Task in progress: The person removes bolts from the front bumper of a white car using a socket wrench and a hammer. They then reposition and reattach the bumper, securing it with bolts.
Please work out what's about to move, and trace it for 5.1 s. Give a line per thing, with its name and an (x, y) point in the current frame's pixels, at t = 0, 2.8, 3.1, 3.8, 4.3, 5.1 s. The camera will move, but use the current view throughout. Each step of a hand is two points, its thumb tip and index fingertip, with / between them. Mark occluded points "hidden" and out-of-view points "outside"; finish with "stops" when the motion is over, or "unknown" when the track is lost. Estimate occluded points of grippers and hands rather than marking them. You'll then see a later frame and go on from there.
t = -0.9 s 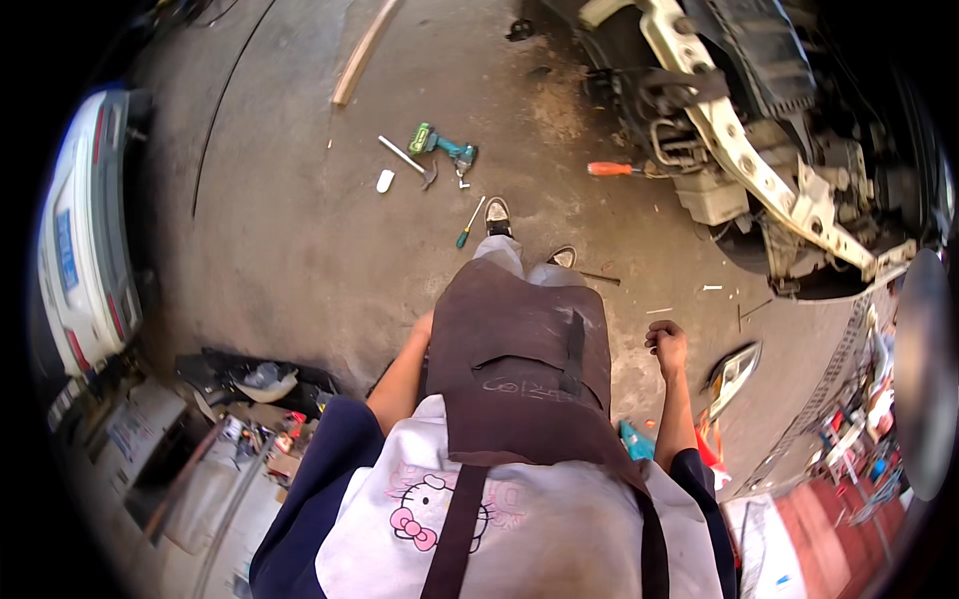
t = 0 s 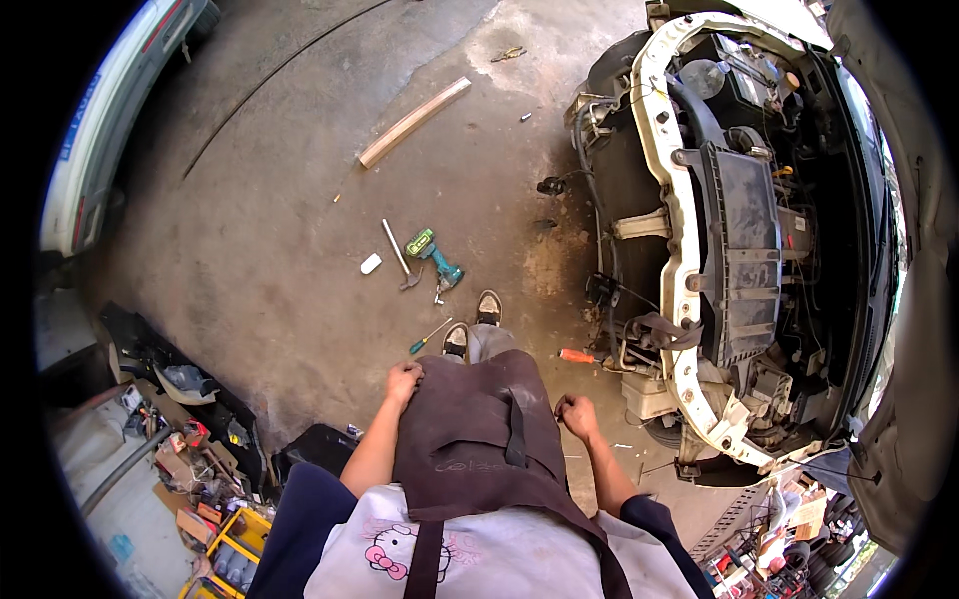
chrome ratchet wrench with black handle: (439, 295) (439, 295) (439, 295) (439, 295) (439, 295) (444, 344)
left hand: (420, 369)/(422, 369) (422, 157)/(420, 155) (408, 139)/(407, 130) (431, 173)/(445, 171) (427, 206)/(433, 200) (449, 268)/(454, 253)
right hand: (566, 408)/(559, 413) (272, 223)/(273, 218) (249, 227)/(252, 221) (377, 283)/(375, 277) (427, 284)/(423, 278) (444, 353)/(438, 354)

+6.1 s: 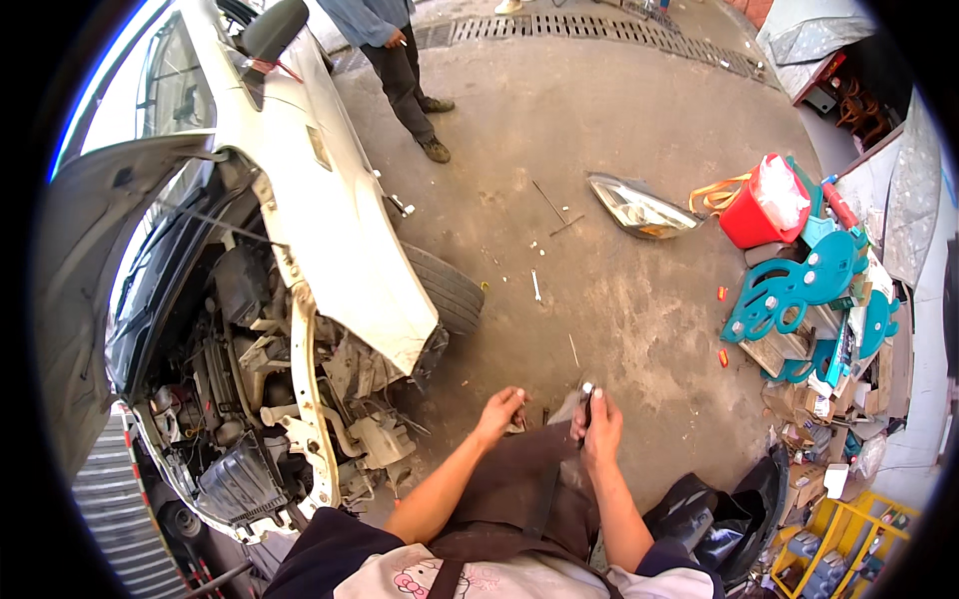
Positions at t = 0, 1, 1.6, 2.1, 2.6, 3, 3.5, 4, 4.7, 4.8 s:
chrome ratchet wrench with black handle: (587, 404) (572, 218) (570, 223) (577, 240) (600, 195) (588, 168) (517, 217) (425, 310) (364, 307) (347, 301)
small chrome socket: (566, 208) (566, 208) (566, 208) (577, 212) (597, 219) (579, 196) (513, 239) (431, 324) (383, 316) (364, 311)
left hand: (523, 392)/(530, 402) (556, 259)/(548, 264) (567, 234)/(570, 240) (564, 244)/(570, 252) (587, 196)/(589, 202) (566, 168)/(575, 166) (488, 214)/(504, 214) (392, 307)/(413, 318) (325, 307)/(347, 297) (312, 298)/(330, 290)
right hand: (599, 390)/(584, 406) (572, 220)/(574, 216) (573, 220)/(572, 219) (578, 241)/(581, 239) (596, 193)/(602, 203) (590, 149)/(593, 168) (516, 200)/(523, 220) (408, 312)/(425, 306) (351, 301)/(367, 312) (337, 296)/(351, 303)

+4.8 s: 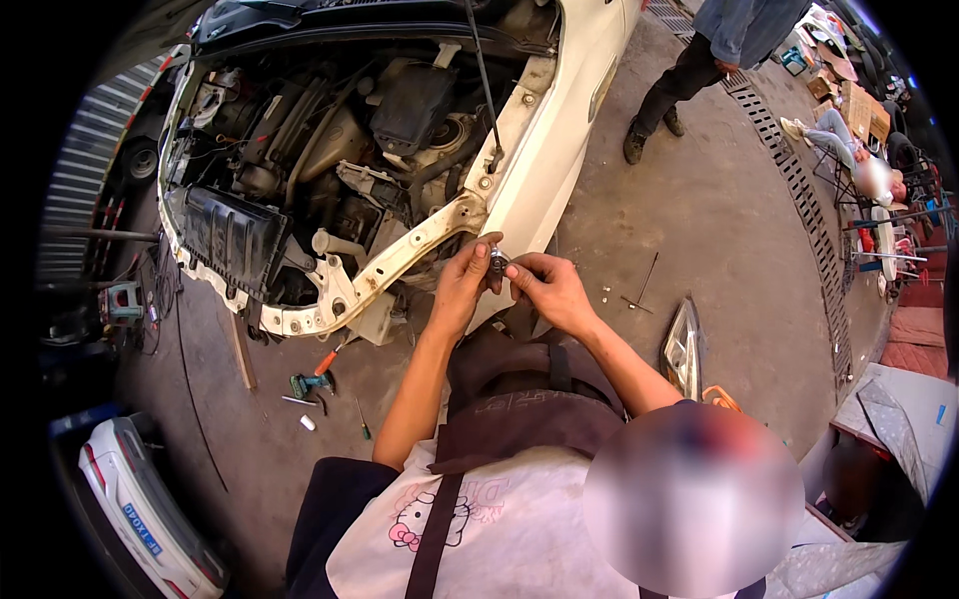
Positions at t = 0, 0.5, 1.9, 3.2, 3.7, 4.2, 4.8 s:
chrome ratchet wrench with black handle: (503, 264) (486, 204) (507, 198) (509, 197) (520, 187) (511, 179) (513, 183)
left hand: (490, 244)/(501, 238) (478, 194)/(476, 193) (484, 177)/(487, 187) (485, 162)/(485, 179) (483, 170)/(481, 188) (485, 172)/(483, 188) (490, 174)/(485, 189)
right hand: (509, 268)/(508, 277) (485, 208)/(496, 225) (502, 198)/(525, 211) (542, 192)/(543, 185) (570, 164)/(565, 160) (546, 140)/(544, 141) (545, 148)/(545, 154)

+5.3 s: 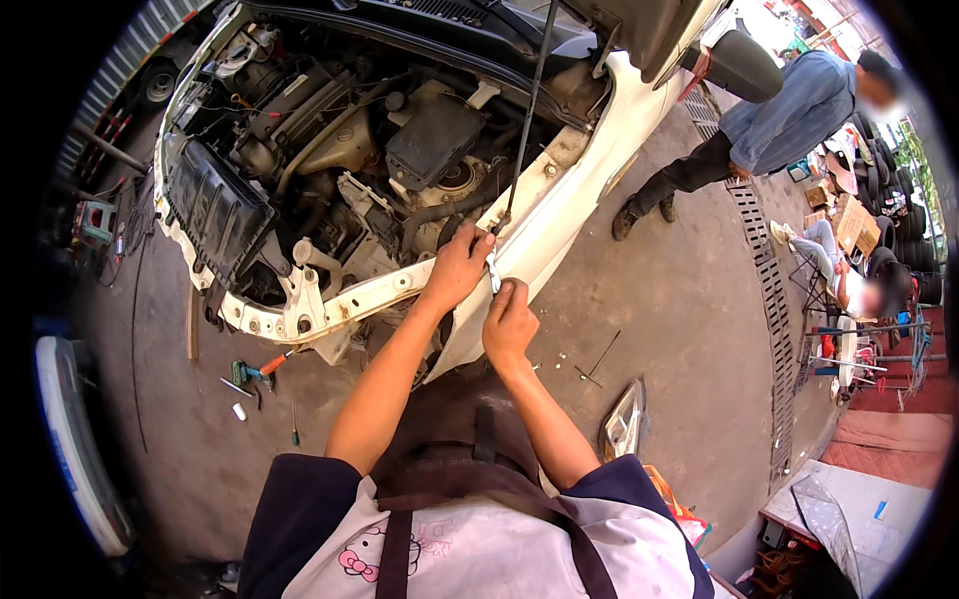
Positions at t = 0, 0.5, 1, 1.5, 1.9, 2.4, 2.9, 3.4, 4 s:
chrome ratchet wrench with black handle: (494, 277) (505, 268) (520, 246) (507, 254) (507, 244) (508, 244) (566, 228) (572, 174) (563, 178)
left hand: (490, 232)/(481, 244) (491, 229)/(482, 241) (493, 227)/(485, 237) (492, 226)/(487, 239) (462, 276)/(461, 274) (482, 296)/(472, 303) (484, 299)/(474, 301) (478, 301)/(467, 298) (574, 213)/(570, 196)
right hand: (518, 271)/(516, 271) (539, 256)/(537, 253) (556, 226)/(557, 223) (505, 266)/(523, 274) (513, 255)/(536, 265) (514, 256)/(526, 279) (566, 239)/(563, 267) (579, 182)/(581, 209) (571, 187)/(579, 202)

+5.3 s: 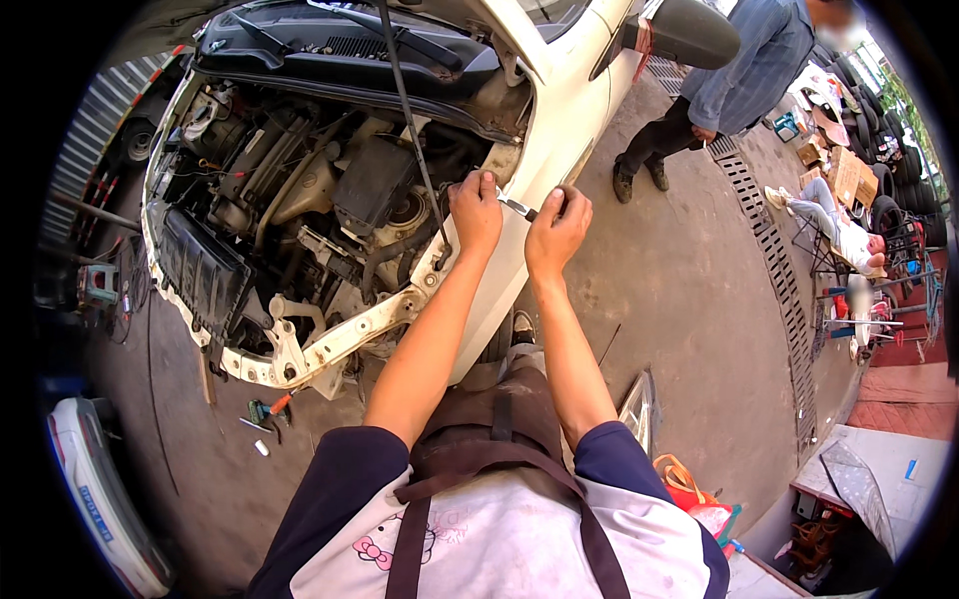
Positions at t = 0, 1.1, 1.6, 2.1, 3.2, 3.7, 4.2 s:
chrome ratchet wrench with black handle: (517, 207) (513, 219) (514, 228) (518, 189) (518, 191) (517, 193) (524, 207)
right hand: (558, 194)/(558, 197) (548, 200)/(541, 197) (551, 184)/(546, 181) (573, 170)/(567, 160) (564, 177)/(556, 171) (559, 184)/(548, 178) (554, 207)/(546, 199)

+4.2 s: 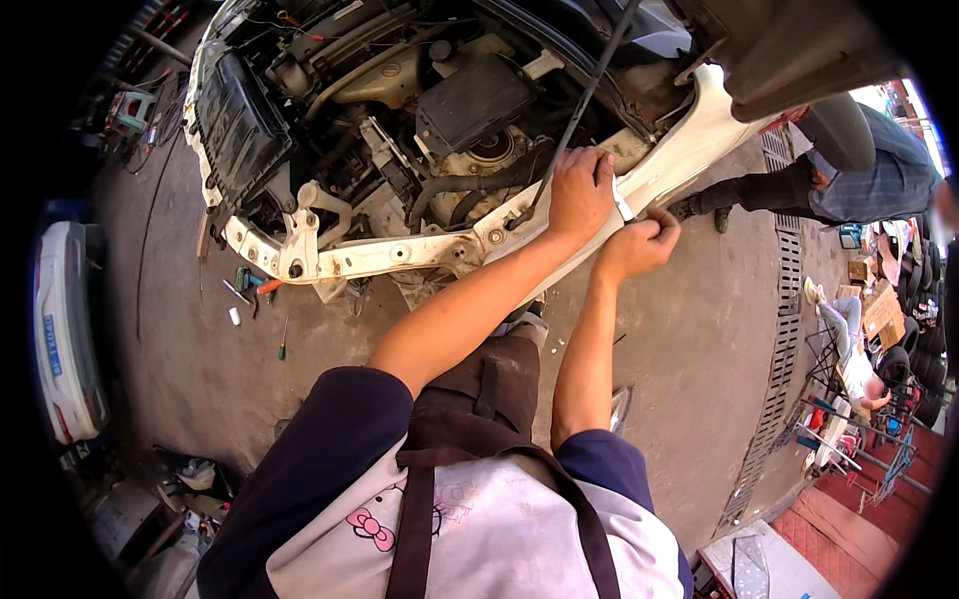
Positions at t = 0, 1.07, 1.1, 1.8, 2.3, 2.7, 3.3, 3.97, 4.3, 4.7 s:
chrome ratchet wrench with black handle: (623, 208) (619, 199) (628, 200) (495, 280) (514, 269) (530, 245) (531, 251) (444, 336) (453, 330) (462, 338)
left hand: (609, 159)/(604, 162) (615, 156)/(614, 155) (621, 158)/(621, 153) (482, 255)/(479, 239) (509, 234)/(502, 222) (501, 230)/(495, 223) (500, 228)/(505, 224) (435, 297)/(430, 290) (468, 300)/(445, 296) (470, 291)/(451, 298)
right hand: (650, 223)/(646, 210) (639, 211)/(625, 203) (645, 209)/(632, 204) (526, 295)/(516, 293) (535, 284)/(522, 278) (575, 237)/(565, 232) (583, 242)/(571, 233) (625, 317)/(627, 308) (604, 202)/(608, 196) (589, 214)/(590, 209)

